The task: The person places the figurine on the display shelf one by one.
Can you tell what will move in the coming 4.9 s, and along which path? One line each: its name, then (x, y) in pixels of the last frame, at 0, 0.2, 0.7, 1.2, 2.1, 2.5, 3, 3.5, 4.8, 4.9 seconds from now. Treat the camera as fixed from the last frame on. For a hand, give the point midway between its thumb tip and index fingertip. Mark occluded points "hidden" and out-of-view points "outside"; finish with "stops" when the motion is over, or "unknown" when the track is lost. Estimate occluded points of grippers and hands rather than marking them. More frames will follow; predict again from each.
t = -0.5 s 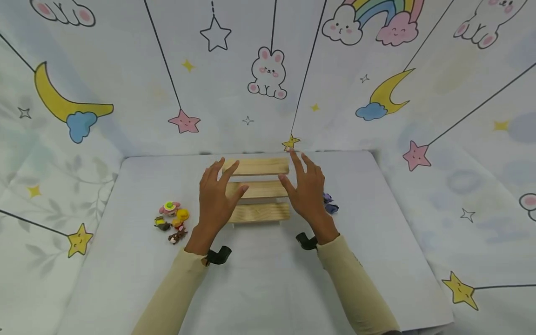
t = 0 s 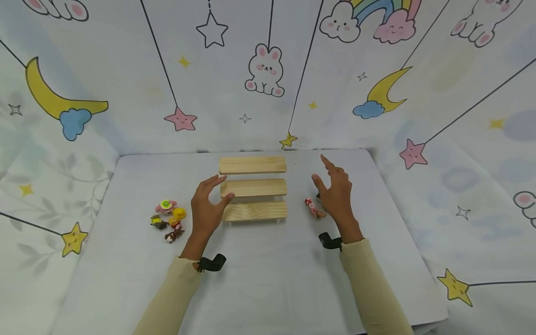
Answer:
purple eared figurine: (323, 196) (323, 196) (323, 196) (324, 196) (308, 173) (293, 162) (277, 162) stops
right hand: (318, 166) (327, 172) (325, 190) (322, 196) (308, 174) (293, 162) (277, 161) (274, 160) (331, 198) (331, 201)

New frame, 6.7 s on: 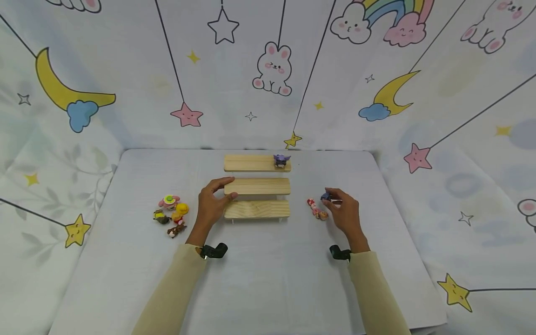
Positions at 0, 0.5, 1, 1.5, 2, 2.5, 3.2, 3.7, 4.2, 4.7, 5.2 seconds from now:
blue donkey figurine: (326, 197) (309, 184) (286, 183) (283, 183) stops
pink piglet figurine: (312, 205) (312, 205) (312, 205) (312, 205) (312, 205) (312, 205) (312, 203) (311, 203) (308, 200) (305, 200) (302, 201)
right hand: (327, 196) (310, 184) (285, 182) (280, 183) (304, 181) (321, 198) (315, 204) (314, 204) (311, 201) (307, 198) (304, 195)

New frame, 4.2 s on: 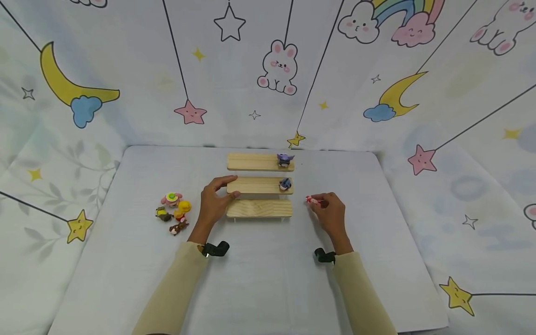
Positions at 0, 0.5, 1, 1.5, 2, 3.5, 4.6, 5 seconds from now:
pink piglet figurine: (311, 200) (307, 200) (304, 201) (294, 204) (288, 205) stops
small tan figurine: (326, 216) (326, 216) (326, 216) (326, 216) (326, 216) (323, 215) (318, 202) (315, 186)
right hand: (313, 201) (310, 198) (307, 195) (295, 200) (288, 203) (327, 210) (317, 201) (312, 185)

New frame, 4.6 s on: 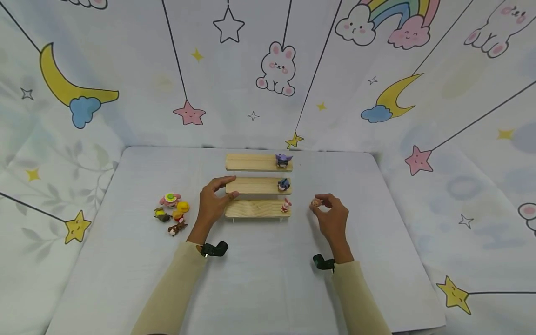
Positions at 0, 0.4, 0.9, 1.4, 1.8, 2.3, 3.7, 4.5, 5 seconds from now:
small tan figurine: (317, 202) (313, 186) (303, 168) (285, 154) (268, 157) (262, 160) stops
left hand: (238, 185) (238, 185) (238, 185) (237, 186) (237, 186) (237, 186) (238, 186) (224, 186) (190, 187)
right hand: (315, 201) (311, 185) (301, 165) (282, 153) (265, 155) (259, 159) (291, 152) (288, 164) (288, 164)

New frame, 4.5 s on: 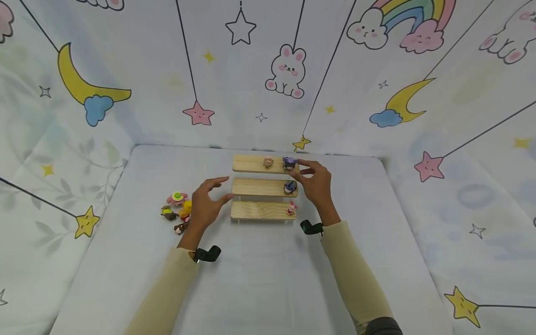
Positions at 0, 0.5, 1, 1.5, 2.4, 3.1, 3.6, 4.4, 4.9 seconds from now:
pink figurine with green hat: (177, 198) (177, 198) (177, 198) (177, 198) (198, 165) (236, 155) (244, 158) stops
left hand: (231, 186) (197, 187) (181, 194) (181, 195) (200, 160) (241, 151) (248, 153) (222, 159) (198, 184)

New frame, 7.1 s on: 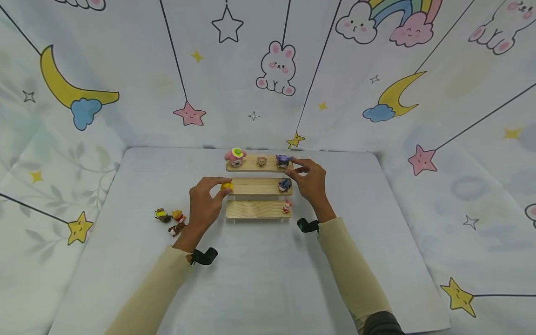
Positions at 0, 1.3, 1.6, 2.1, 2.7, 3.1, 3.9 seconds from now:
yellow duck figurine: (227, 187) (264, 185) stops
left hand: (232, 184) (271, 184) (268, 184) (239, 191) (181, 206) (176, 215) (179, 211)

